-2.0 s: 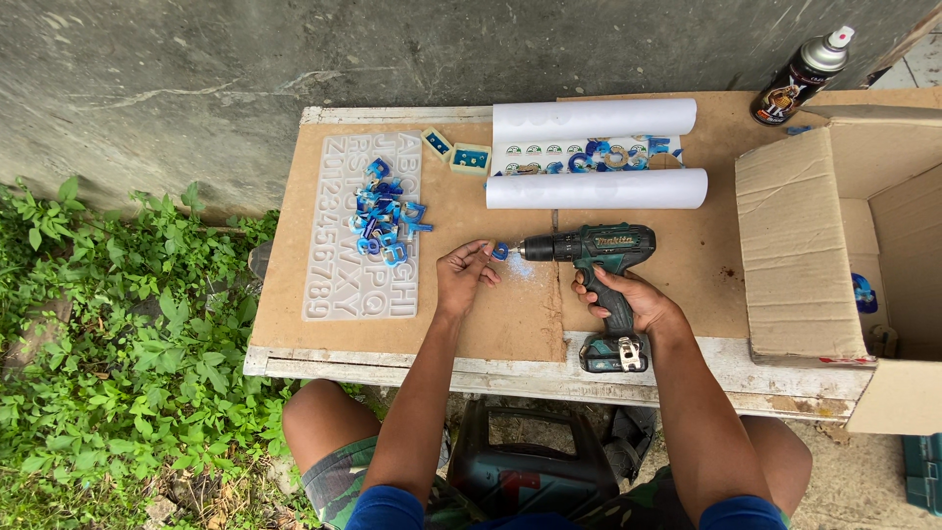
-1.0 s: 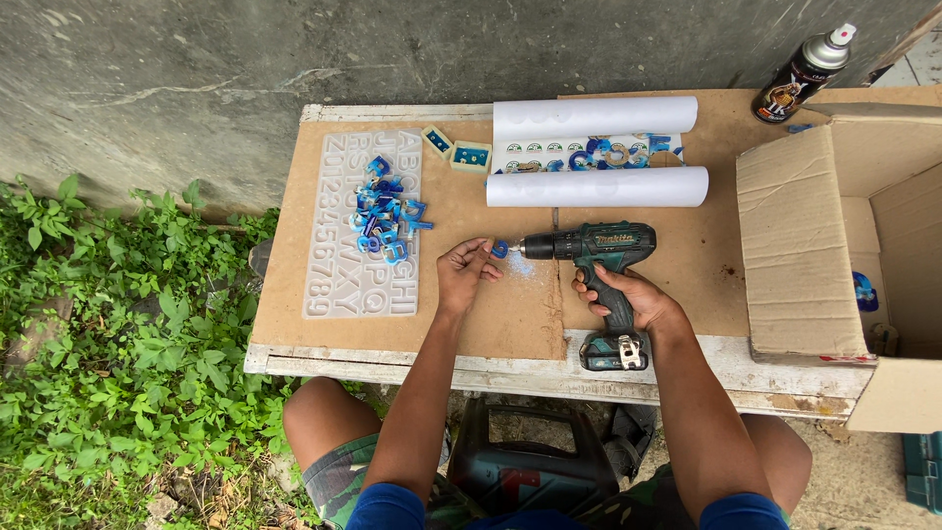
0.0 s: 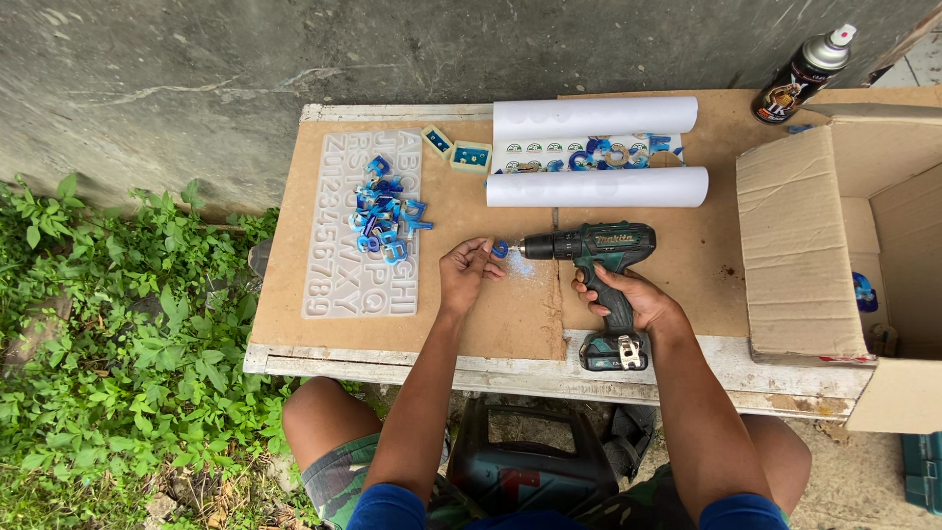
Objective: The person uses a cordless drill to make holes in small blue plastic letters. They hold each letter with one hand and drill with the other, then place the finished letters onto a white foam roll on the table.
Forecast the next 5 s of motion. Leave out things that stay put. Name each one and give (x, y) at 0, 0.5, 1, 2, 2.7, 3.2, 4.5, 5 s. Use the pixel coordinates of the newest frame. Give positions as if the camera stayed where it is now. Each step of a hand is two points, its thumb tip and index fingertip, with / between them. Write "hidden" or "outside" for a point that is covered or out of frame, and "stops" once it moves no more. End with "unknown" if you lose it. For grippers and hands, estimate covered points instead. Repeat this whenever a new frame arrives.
rounded blue plastic letter: (500, 249) (501, 250) (500, 248) (500, 248) (499, 247) (500, 247) (460, 247) (459, 251)
left hand: (489, 243)/(492, 239) (489, 246)/(490, 239) (490, 245)/(492, 241) (489, 244)/(492, 239) (489, 244)/(492, 239) (491, 244)/(492, 239) (446, 237)/(465, 236) (449, 234)/(464, 243)

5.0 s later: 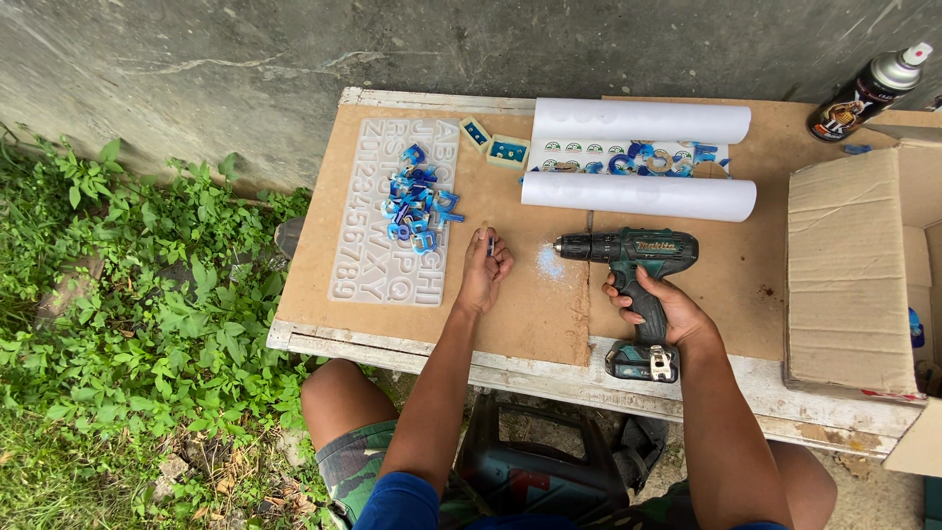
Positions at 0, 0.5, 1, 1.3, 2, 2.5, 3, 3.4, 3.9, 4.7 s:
rounded blue plastic letter: (490, 246) (489, 248) (494, 245) (493, 244) (493, 245) (456, 220) hidden hidden hidden hidden
left hand: (481, 228)/(496, 238) (515, 246)/(496, 240) (509, 236)/(499, 240) (473, 230)/(500, 241) (465, 234)/(499, 238) (471, 214)/(464, 209) (417, 190)/(405, 187) (419, 190)/(396, 181) (512, 229)/(515, 223) (631, 192)/(633, 196)

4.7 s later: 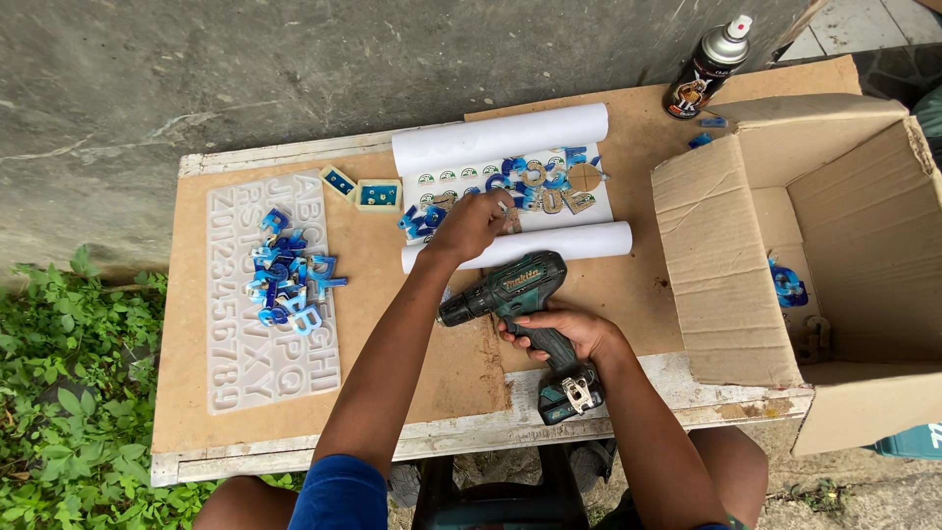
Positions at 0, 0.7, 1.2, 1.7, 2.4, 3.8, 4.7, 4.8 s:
green cordless drill: (518, 306) (527, 305) (524, 305) (524, 307) (518, 310) (539, 299) stops
angular blue plastic letter: hidden hidden hidden (515, 200) (479, 196) (428, 286) stops
left hand: (506, 223)/(510, 227) (550, 209)/(514, 193) (517, 218)/(522, 188) (518, 213)/(516, 194) (481, 188)/(490, 164) (414, 287)/(417, 266) (414, 285)/(423, 276) (413, 286)/(423, 275)
right hand: (515, 321)/(500, 321) (518, 323)/(500, 316) (517, 323)/(500, 317) (517, 325)/(500, 319) (518, 325)/(499, 323) (535, 298)/(514, 306) (534, 316)/(512, 312) (534, 317)/(512, 312)

